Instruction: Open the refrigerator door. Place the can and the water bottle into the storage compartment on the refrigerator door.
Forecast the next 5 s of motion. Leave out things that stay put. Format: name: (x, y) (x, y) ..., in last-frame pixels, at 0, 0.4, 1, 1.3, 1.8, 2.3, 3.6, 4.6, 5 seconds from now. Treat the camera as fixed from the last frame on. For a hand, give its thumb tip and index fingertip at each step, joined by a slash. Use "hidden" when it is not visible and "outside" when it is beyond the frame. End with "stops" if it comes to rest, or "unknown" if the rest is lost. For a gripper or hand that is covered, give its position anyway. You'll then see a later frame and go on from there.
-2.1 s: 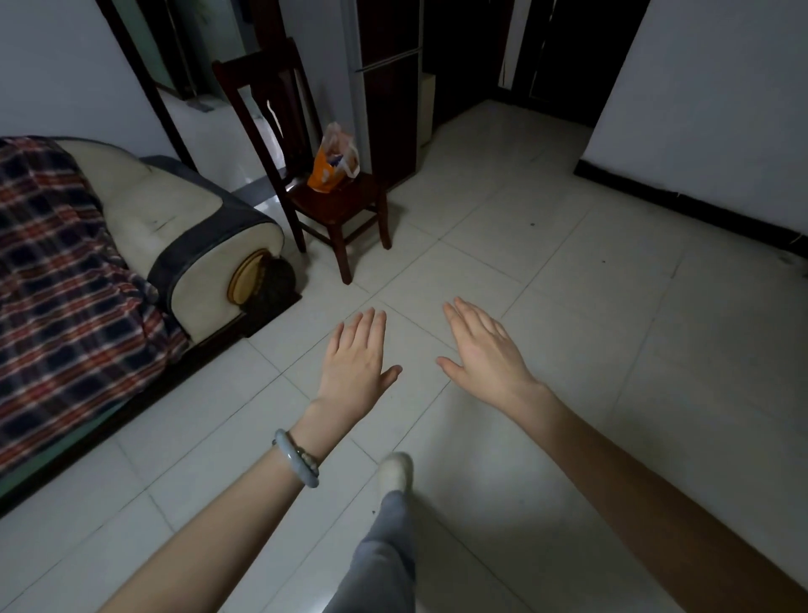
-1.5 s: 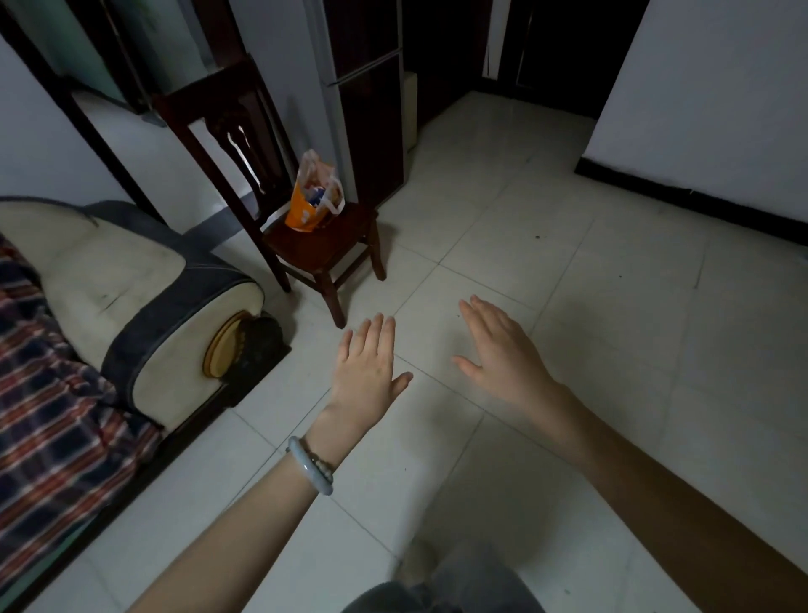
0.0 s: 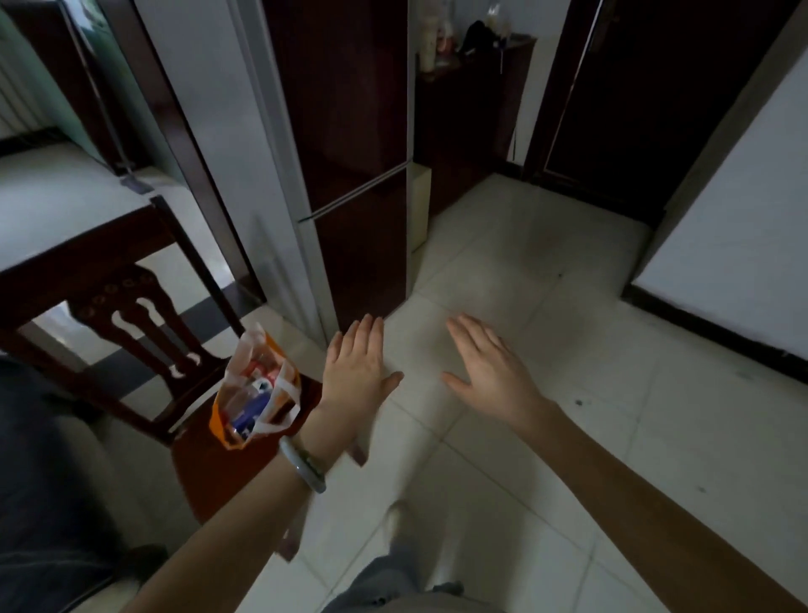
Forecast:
upper refrigerator door: (343, 95) (343, 95) (343, 95) (343, 95) (343, 95) (343, 95) (343, 12) (466, 30) (497, 8)
left hand: (401, 363)/(377, 306) (387, 261)/(365, 218) (376, 195)/(352, 163) (372, 181)/(347, 155) (324, 124)/(286, 99) (268, 40)/(222, 9) (335, 62)/(306, 27) (487, 90)/(465, 56) (499, 64)/(481, 33)
right hand: (440, 372)/(450, 315) (413, 257)/(421, 216) (397, 189)/(395, 158) (393, 165)/(386, 137) (347, 120)/(336, 86) (285, 46)/outside (351, 54)/(335, 2) (511, 83)/(509, 46) (520, 62)/(520, 23)

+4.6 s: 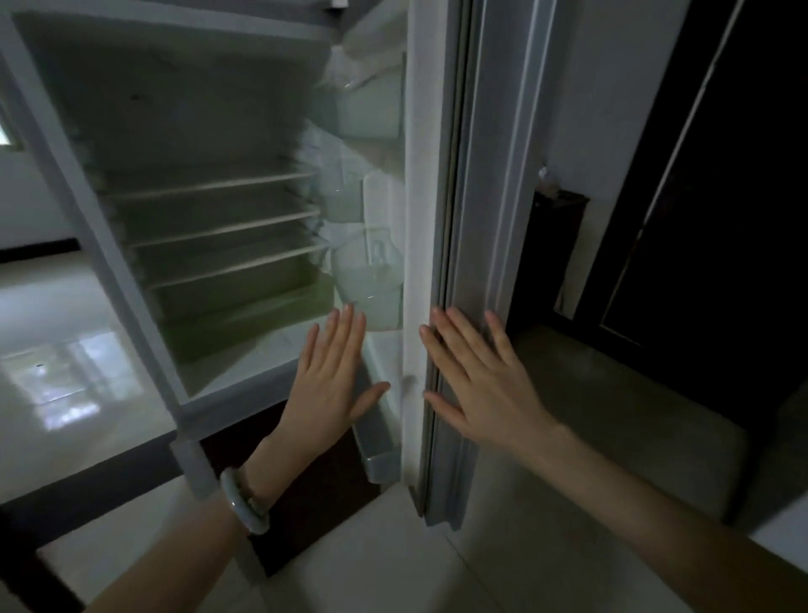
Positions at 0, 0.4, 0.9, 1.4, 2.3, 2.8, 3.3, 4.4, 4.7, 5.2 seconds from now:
upper refrigerator door: (423, 240) (468, 217) (480, 204) (488, 190) stops
left hand: (387, 379)/(357, 317) (435, 320)/(416, 266) (493, 289)/(497, 252) (518, 278)/(517, 237) (524, 269)/(527, 223) (525, 269)/(527, 224) (430, 328)/(406, 288) outside outside outside
right hand: (427, 382)/(428, 320) (459, 334)/(457, 278) (510, 302)/(522, 260) (547, 279)/(549, 241) (555, 252)/(557, 215) (552, 257)/(555, 217) (460, 318)/(449, 281) outside outside outside

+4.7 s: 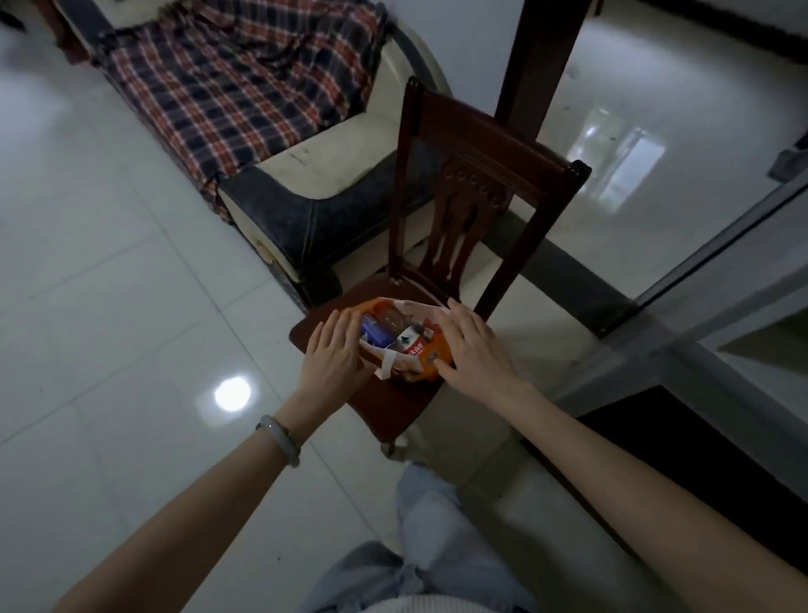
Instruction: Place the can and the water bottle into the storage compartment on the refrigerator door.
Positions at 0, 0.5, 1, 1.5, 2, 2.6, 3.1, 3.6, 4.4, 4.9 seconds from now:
blue Pepsi can: (375, 331) (375, 331) (366, 325) (368, 327) (420, 305) (442, 307) (443, 299) (424, 280) (606, 428) outside
red-capped water bottle: (407, 334) (407, 334) (407, 334) (407, 334) (407, 334) (412, 339) (395, 323) (366, 297) (499, 381) outside
left hand: (380, 360)/(358, 307) (353, 335)/(336, 298) (335, 340)/(341, 317) (338, 345)/(338, 328) (393, 342)/(385, 325) (413, 321)/(384, 333) (409, 319)/(395, 323) (388, 301)/(362, 287) (503, 412)/(508, 346) outside
right hand: (434, 356)/(439, 304) (412, 326)/(408, 301) (365, 332)/(375, 316) (357, 335)/(380, 314) (408, 316)/(432, 289) (433, 320)/(451, 291) (433, 312)/(452, 282) (415, 299)/(438, 254) (561, 446)/(646, 422) outside

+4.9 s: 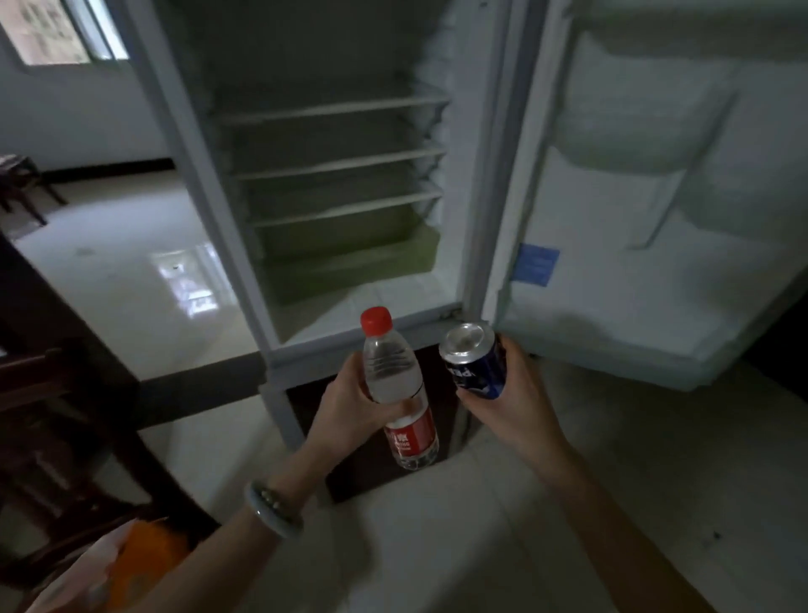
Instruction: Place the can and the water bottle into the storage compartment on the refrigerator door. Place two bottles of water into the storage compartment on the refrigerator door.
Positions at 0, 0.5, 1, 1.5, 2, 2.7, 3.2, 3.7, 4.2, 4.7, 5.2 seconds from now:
blue Pepsi can: (475, 360) (580, 295) (614, 276) (619, 288) (621, 275) (755, 147) (753, 152) (762, 151) (767, 147) hidden hidden
red-capped water bottle: (398, 389) (528, 271) (559, 256) (550, 267) (564, 261) (627, 271) (627, 271) (627, 271) (627, 271) (627, 271) hidden
left hand: (418, 406)/(388, 354) (528, 300)/(505, 270) (563, 285)/(547, 260) (553, 289)/(529, 279) (564, 288)/(539, 255) (591, 251)/(589, 197) (609, 273)/(613, 210) (605, 277)/(603, 218) (508, 306)/(496, 252) (293, 447)/(243, 407) outside
right hand: (456, 392)/(483, 336) (562, 316)/(587, 279) (593, 293)/(624, 262) (599, 303)/(626, 276) (604, 292)/(625, 263) (735, 168)/(784, 109) (732, 168)/(766, 124) (742, 170)/outside (552, 288)/(549, 236) (328, 423)/(291, 367) (108, 594)/(53, 551)

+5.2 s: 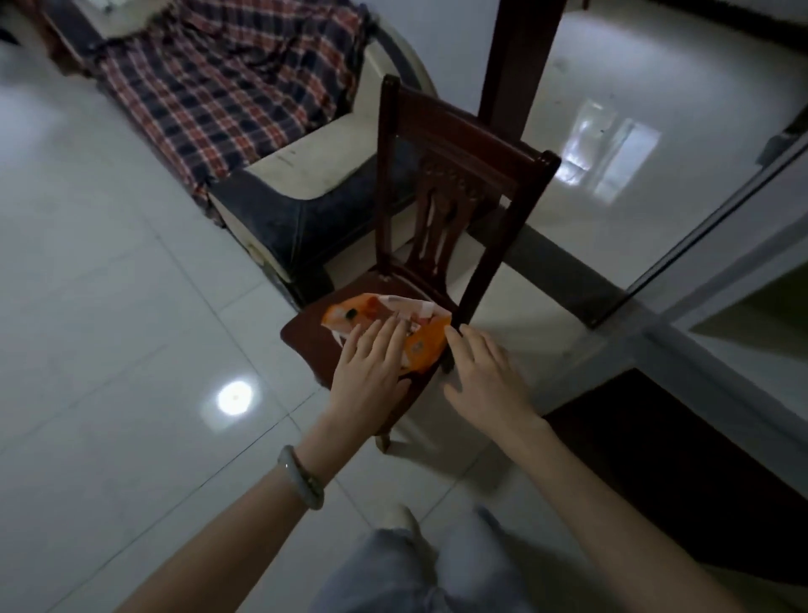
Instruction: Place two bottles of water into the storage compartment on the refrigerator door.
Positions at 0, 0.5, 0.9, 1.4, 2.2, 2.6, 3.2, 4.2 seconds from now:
red-capped water bottle: hidden (393, 312) (393, 312) (393, 312) (393, 312) (393, 312) (410, 312) (396, 275)
green-capped water bottle: (355, 316) (355, 316) (355, 316) (358, 320) (369, 323) (388, 276) (412, 243) (421, 227)
orange and white plastic bag: (391, 329) (391, 329) (391, 329) (391, 329) (402, 305) (399, 299) (394, 296) (394, 296)
left hand: (403, 386)/(395, 330) (356, 340)/(345, 303) (353, 335)/(347, 310) (339, 354)/(346, 333) (358, 339)/(362, 340) (370, 327)/(376, 327) (408, 298)/(394, 306) (402, 280)/(380, 262)
right hand: (443, 383)/(449, 324) (404, 324)/(398, 295) (395, 323)/(385, 305) (370, 337)/(369, 327) (372, 340)/(378, 329) (387, 296)/(399, 274) (410, 268)/(421, 244) (415, 254)/(424, 228)

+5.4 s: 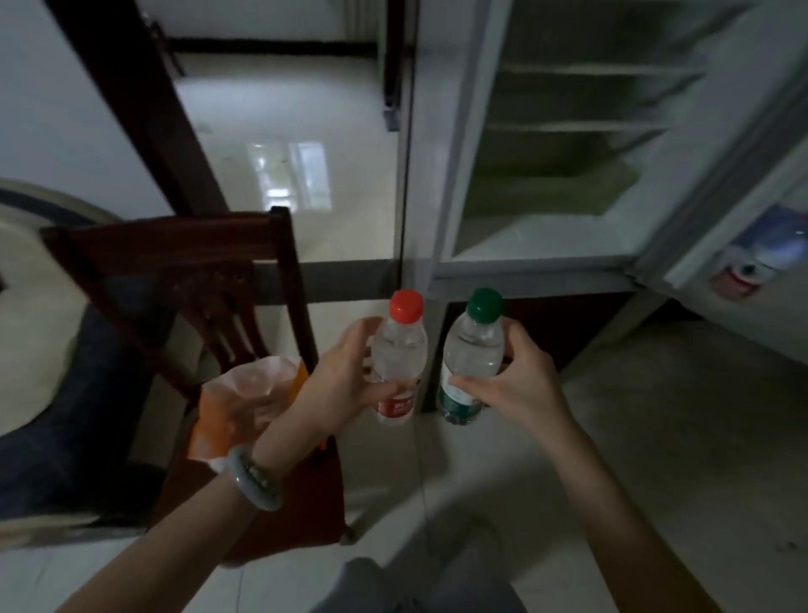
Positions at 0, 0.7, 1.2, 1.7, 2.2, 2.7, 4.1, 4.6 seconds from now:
red-capped water bottle: (399, 359) outside outside outside outside outside hidden hidden
green-capped water bottle: (471, 358) outside outside outside outside outside hidden hidden
left hand: (413, 384)/(390, 321) outside outside outside outside outside (494, 385)/(448, 350) (343, 420)/(287, 414)
right hand: (451, 379)/(477, 325) outside outside outside outside outside (520, 357)/(490, 307) (364, 384)/(320, 350)

